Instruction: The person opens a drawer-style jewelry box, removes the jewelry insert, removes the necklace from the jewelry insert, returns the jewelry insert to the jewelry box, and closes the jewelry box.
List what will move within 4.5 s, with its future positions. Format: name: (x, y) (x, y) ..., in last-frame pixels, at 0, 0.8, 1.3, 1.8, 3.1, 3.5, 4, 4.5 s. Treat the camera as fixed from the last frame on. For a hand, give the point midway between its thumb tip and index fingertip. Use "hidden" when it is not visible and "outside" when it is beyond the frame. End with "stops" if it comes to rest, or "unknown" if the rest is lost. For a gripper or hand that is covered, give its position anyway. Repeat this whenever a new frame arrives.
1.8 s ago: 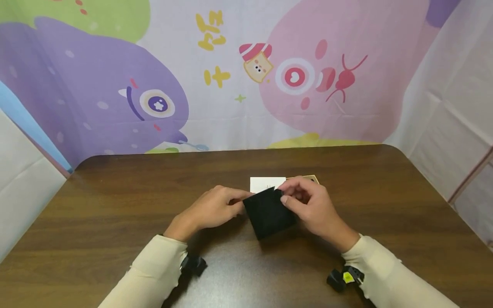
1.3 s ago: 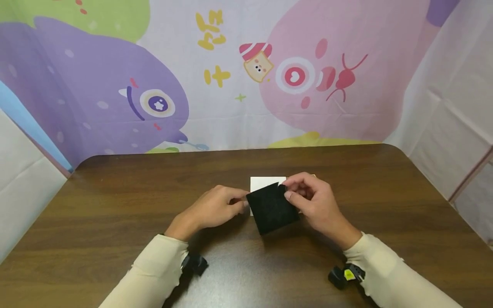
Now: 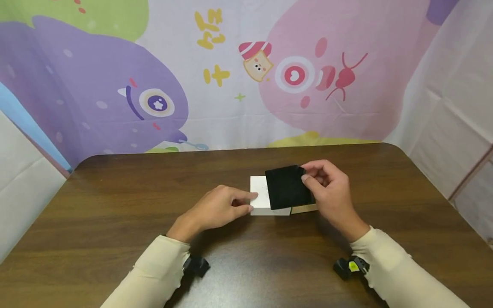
black square jewelry insert: (290, 187) (296, 180) (300, 178) (302, 178) (312, 175) (313, 177) (311, 182) (310, 185)
right hand: (297, 171) (306, 166) (309, 164) (312, 163) (322, 160) (321, 160) (318, 165) (316, 168)

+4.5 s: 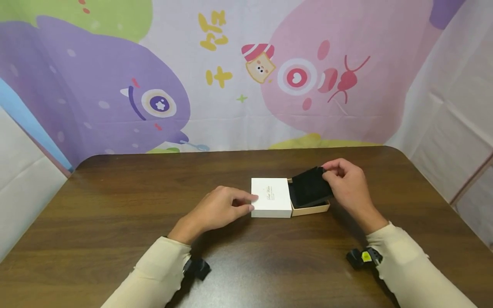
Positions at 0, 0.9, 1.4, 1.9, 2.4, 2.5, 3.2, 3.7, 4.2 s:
black square jewelry insert: (311, 187) (307, 190) (307, 190) (306, 190) (306, 192) stops
right hand: (317, 170) (310, 175) (310, 176) (309, 177) (309, 179) stops

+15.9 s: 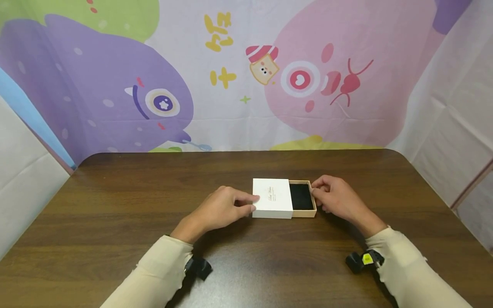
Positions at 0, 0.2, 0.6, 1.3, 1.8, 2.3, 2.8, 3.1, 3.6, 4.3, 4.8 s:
right hand: (306, 188) (305, 189) (303, 190) (301, 192) (301, 192) (301, 192) (301, 192) (301, 192) (300, 193) stops

